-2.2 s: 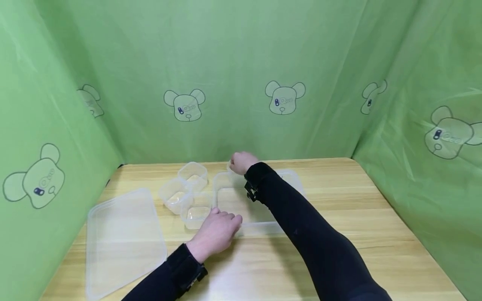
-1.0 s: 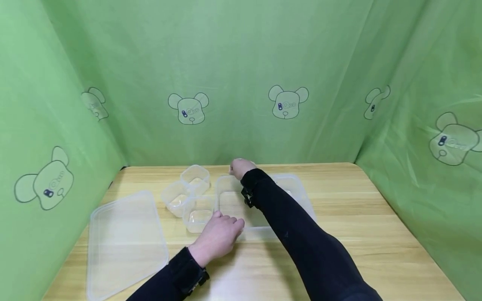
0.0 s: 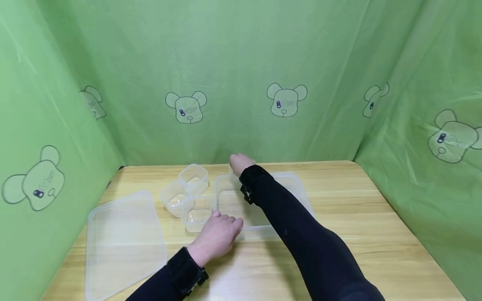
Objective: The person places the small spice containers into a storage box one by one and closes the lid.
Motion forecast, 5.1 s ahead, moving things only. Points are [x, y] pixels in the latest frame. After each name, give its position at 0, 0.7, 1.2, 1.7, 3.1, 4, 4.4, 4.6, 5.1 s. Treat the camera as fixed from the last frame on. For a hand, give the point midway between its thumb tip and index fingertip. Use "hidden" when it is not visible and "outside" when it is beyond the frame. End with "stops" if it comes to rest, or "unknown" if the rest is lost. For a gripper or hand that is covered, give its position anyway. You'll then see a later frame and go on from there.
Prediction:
small clear plastic container: [241, 169] [234, 158] [233, 153] [241, 150] [257, 178] [259, 192] stops
right hand: [245, 168] [245, 158] [243, 154] [252, 154] [267, 184] [267, 195] stops

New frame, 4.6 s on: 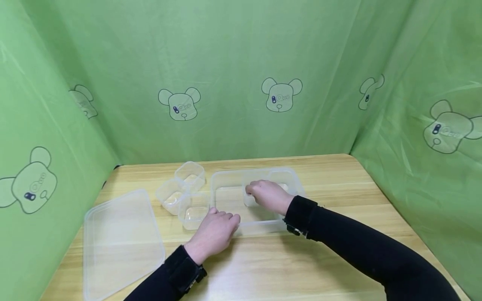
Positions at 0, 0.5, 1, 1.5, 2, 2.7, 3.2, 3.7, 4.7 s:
right hand: [266, 193] [265, 192] [265, 191] [264, 193] [263, 193] [276, 185] [291, 182] [304, 181] [311, 183]

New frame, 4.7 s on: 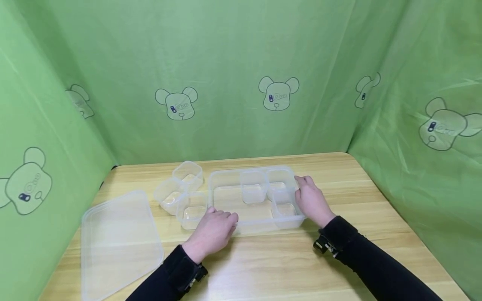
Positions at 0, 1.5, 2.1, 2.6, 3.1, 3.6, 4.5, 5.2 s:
small clear plastic container: [193, 211] [193, 211] [193, 211] [192, 210] [193, 213] [191, 214] [188, 195] [209, 181]
left hand: [245, 226] [221, 213] [215, 218] [213, 218] [212, 217] [212, 218] [209, 198] [229, 185]

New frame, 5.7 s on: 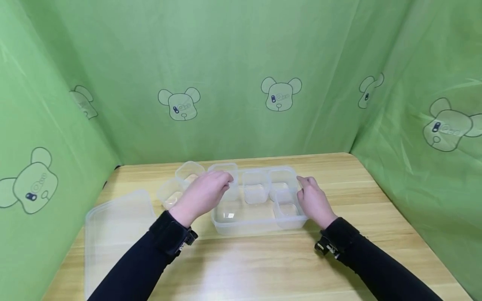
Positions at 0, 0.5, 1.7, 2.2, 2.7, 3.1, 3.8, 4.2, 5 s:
small clear plastic container: [223, 181] [228, 188] [228, 198] [228, 197] [228, 194] [228, 191] stops
left hand: [242, 183] [247, 188] [245, 200] [247, 201] [247, 198] stops

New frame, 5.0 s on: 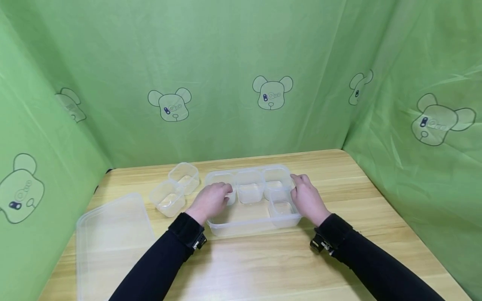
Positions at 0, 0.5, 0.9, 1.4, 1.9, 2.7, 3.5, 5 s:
small clear plastic container: [168, 198] [168, 198] [168, 198] [168, 198] [168, 198] [168, 196] [170, 196] [180, 185]
left hand: [242, 195] [240, 193] [231, 191] [213, 187] [194, 190] [192, 196] [191, 197] [198, 188]

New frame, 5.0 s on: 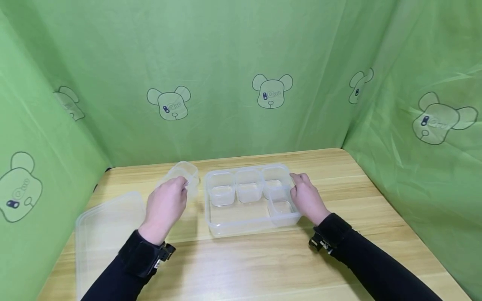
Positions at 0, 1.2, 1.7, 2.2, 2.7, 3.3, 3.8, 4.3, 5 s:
small clear plastic container: [178, 184] [220, 185] [244, 190] [248, 200] [249, 201] [251, 203] [251, 205] stops
left hand: [197, 187] [240, 190] [254, 195] [265, 202] [269, 206] [272, 211] [273, 212] stops

